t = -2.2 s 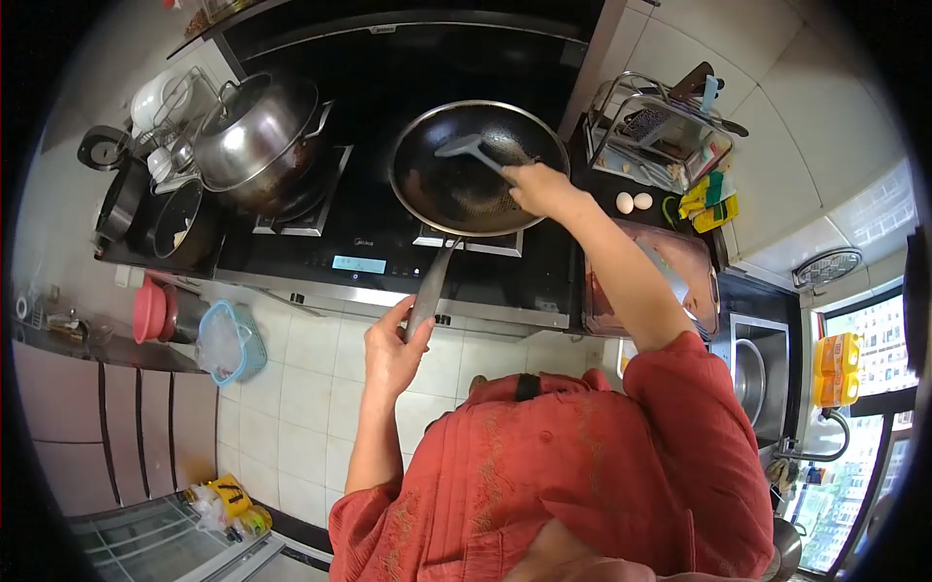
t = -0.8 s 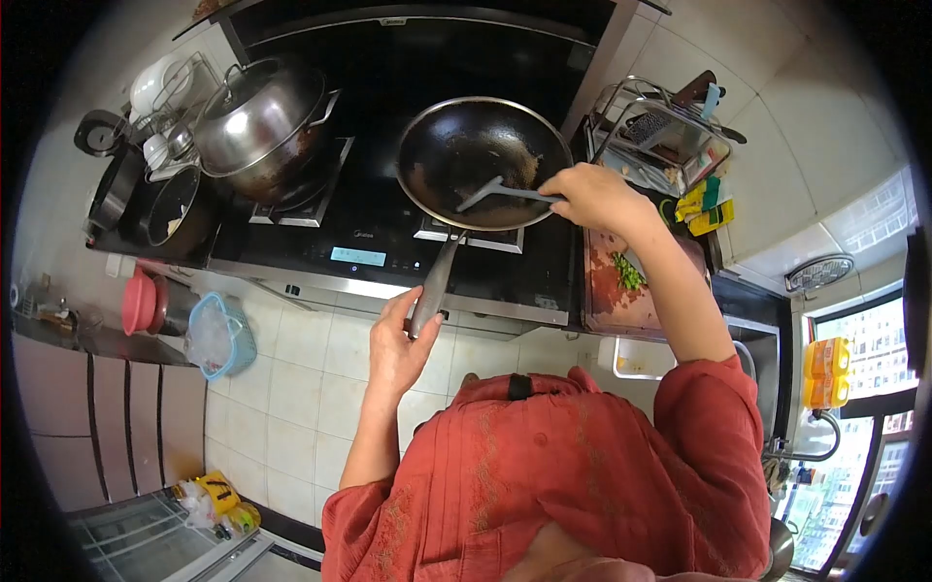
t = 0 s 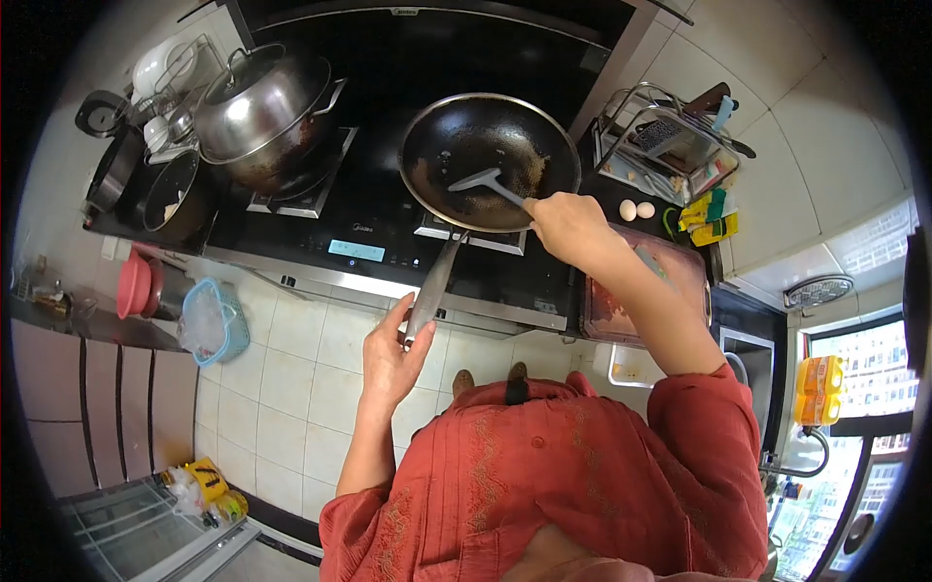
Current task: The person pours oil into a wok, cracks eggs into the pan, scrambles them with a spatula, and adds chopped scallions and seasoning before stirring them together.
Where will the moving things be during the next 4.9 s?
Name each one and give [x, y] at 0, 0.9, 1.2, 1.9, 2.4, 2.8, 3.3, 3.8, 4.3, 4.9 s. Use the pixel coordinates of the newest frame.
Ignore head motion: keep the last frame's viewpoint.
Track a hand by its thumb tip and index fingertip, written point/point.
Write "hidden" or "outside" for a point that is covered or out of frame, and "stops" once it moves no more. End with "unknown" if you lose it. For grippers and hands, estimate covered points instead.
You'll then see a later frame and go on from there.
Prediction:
dark wok with long grey handle: [489, 163] [513, 161] [498, 162] stops
grey spatula: [505, 192] [545, 166] [502, 159] [500, 185] [498, 177] [554, 213] [522, 196] [505, 172] [489, 172] [569, 197]
left hand: [433, 325]/[413, 297] [459, 321]/[434, 285] [443, 308]/[427, 274] [433, 306]/[418, 271] stops
right hand: [546, 220]/[543, 220] [577, 194]/[571, 187] [532, 196]/[527, 181] [546, 207]/[539, 197] [537, 203]/[531, 195] [601, 236]/[604, 233] [565, 226]/[566, 225] [537, 198]/[535, 193] [514, 198]/[514, 192] [604, 224]/[603, 214]

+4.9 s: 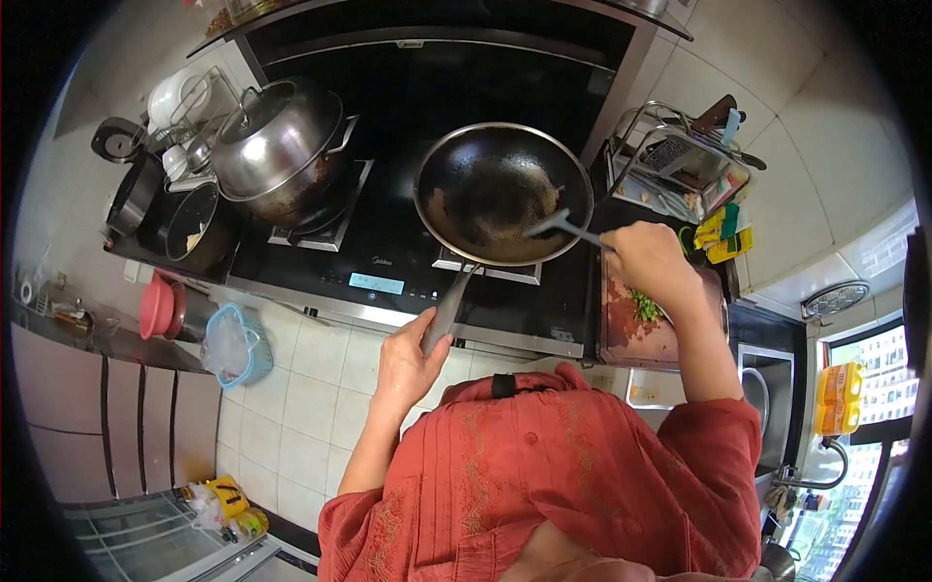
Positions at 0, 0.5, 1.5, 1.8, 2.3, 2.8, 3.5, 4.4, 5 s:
grey spatula: [578, 231] [555, 235] [516, 237] [572, 216] [568, 218] [582, 232] [531, 198] [611, 199] [730, 287]
left hand: [448, 339]/[431, 311] [447, 339]/[431, 310] [447, 339]/[430, 311] [449, 340]/[432, 313] [446, 341]/[430, 311] [479, 328]/[469, 296] [459, 334]/[450, 303] [493, 321]/[488, 281] [603, 342]/[634, 298]
right hand: [614, 257]/[613, 246] [585, 255]/[587, 253] [556, 264]/[547, 251] [596, 240]/[592, 225] [625, 251]/[612, 244] [631, 273]/[615, 268] [552, 227]/[551, 214] [665, 254]/[651, 249] [736, 344]/[723, 334]

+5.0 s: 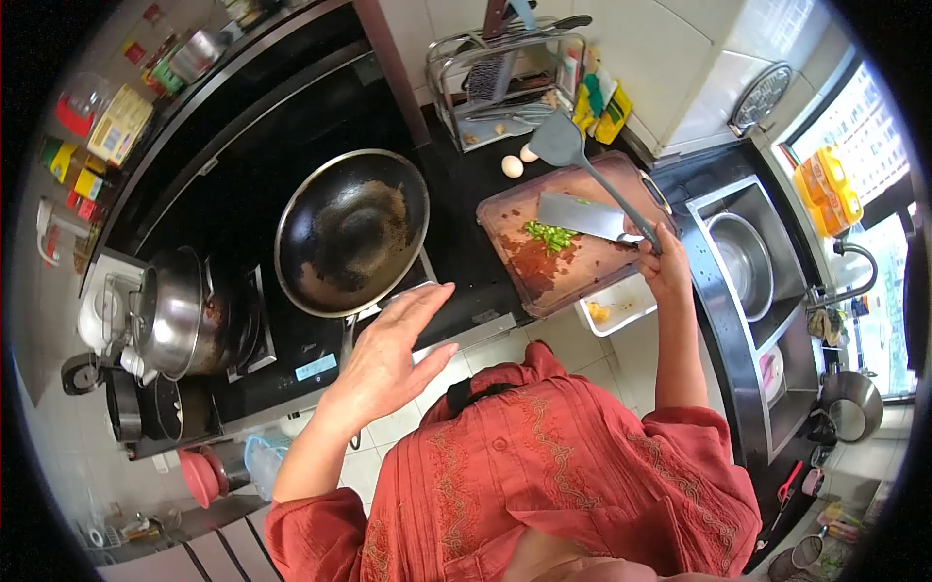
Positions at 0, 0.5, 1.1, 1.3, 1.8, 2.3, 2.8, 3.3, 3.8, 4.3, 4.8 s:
grey spatula: [597, 178] [631, 203] [553, 236] stops
stainless steel oil pot with long spout: [248, 9] [248, 9] [248, 9] [248, 9] [248, 9] [248, 9] outside [238, 45] [323, 221] [370, 256] [441, 202]
left hand: [448, 349]/[451, 287] [521, 337]/[530, 279] [398, 381]/[384, 346] [340, 402]/[325, 376] [318, 409]/[302, 386] [271, 291]/[241, 244] [274, 311]/[248, 273] [337, 394]/[318, 368] [341, 401]/[317, 369] [313, 405]/[296, 371] [348, 383]/[331, 364]
right hand: [660, 222]/[640, 220] [657, 244]/[659, 241] [517, 257]/[514, 247] [469, 275]/[466, 268] [396, 276]/[393, 265] outside outside outside [411, 118]/[435, 152] [437, 193]/[458, 231] [490, 167]/[504, 197]

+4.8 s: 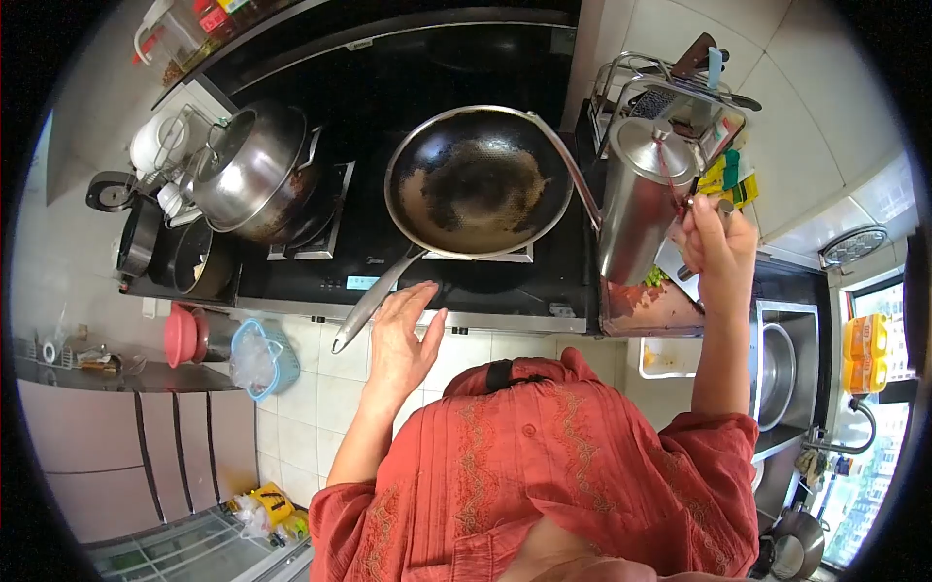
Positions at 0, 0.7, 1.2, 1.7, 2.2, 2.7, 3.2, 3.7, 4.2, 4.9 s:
stainless steel oil pot with long spout: [644, 201] [685, 214] [656, 221] [581, 200] [580, 190] [588, 201] [581, 205] [510, 191] [459, 142] [575, 132]
left hand: [442, 315]/[434, 288] [532, 287]/[532, 258] [487, 300]/[488, 277] [463, 309]/[469, 292] [458, 306]/[462, 285] [464, 305]/[468, 282] [461, 308]/[465, 286] [446, 306]/[449, 286] [430, 297]/[433, 275] [458, 289]/[460, 266]
right hand: [697, 199]/[691, 227] [718, 219]/[707, 239] [700, 212]/[698, 240] [611, 176]/[638, 196] [610, 160]/[639, 179] [613, 164]/[644, 185] [603, 166]/[643, 186] [521, 143]/[576, 157] [445, 94]/[491, 103] [589, 85]/[613, 105]

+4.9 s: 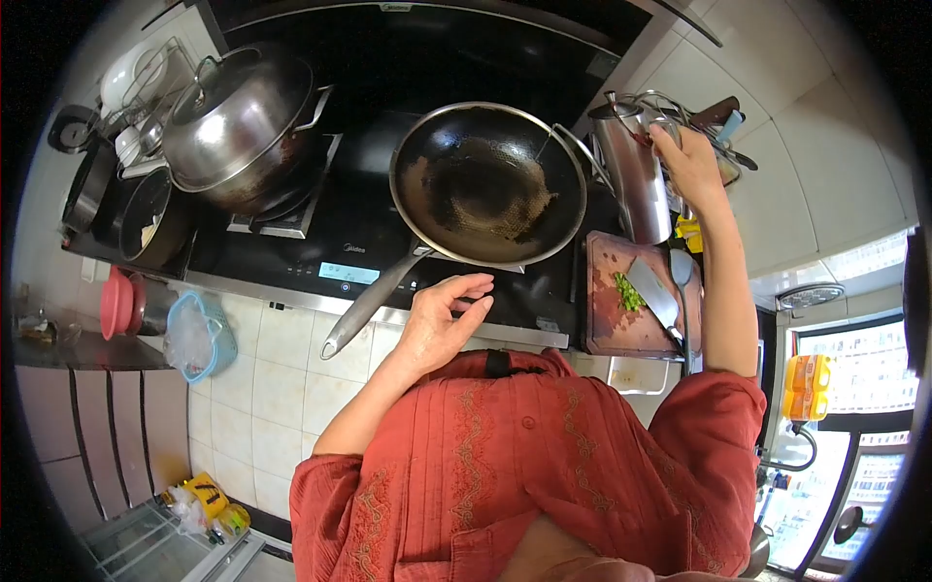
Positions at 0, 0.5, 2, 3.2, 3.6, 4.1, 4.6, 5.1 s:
stainless steel oil pot with long spout: [633, 170] [657, 229] [577, 133] [660, 210] [614, 193] [642, 155] [691, 222] [634, 231]
left hand: [488, 303]/[490, 278] [507, 314]/[511, 291] [457, 308]/[451, 316] [485, 317]/[478, 325] [476, 318]/[470, 325] [467, 317]/[461, 327] [506, 314]/[497, 321] [480, 317]/[475, 324]
right hand: [654, 129]/[661, 150] [690, 194]/[699, 223] [594, 79]/[608, 107] [696, 176]/[702, 205] [647, 149]/[661, 179] [675, 107]/[680, 134] [727, 196]/[730, 224] [666, 196]/[692, 221]

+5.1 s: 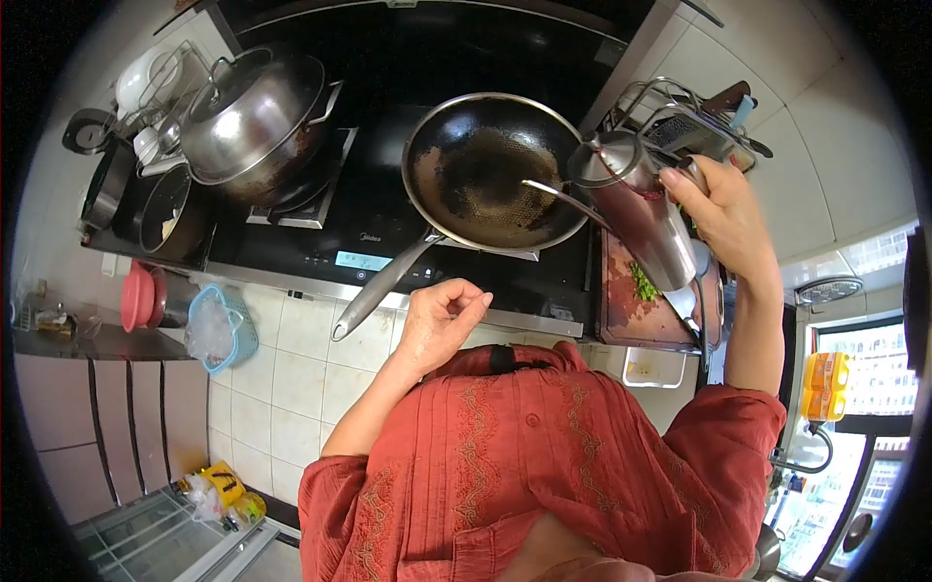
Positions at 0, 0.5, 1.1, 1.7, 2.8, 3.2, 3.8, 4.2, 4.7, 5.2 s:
stainless steel oil pot with long spout: [636, 210] [528, 145] [619, 134] [666, 225] [606, 181] [662, 194] [716, 188] [765, 149] outside outside
left hand: [487, 299]/[481, 307] [454, 296]/[449, 306] [486, 292]/[478, 299] [520, 304]/[511, 309] [444, 310]/[437, 314] [445, 312]/[440, 317] [516, 290]/[514, 254] [610, 256]/[608, 187] [664, 243]/[668, 223] [618, 225]/[621, 211]
right hand: [667, 172]/[697, 199] [517, 85]/[551, 104] [632, 85]/[643, 108] [696, 192]/[711, 218] [654, 141]/[661, 179] [731, 181]/[717, 207] [788, 205]/[767, 214] [832, 178]/[814, 184] unknown

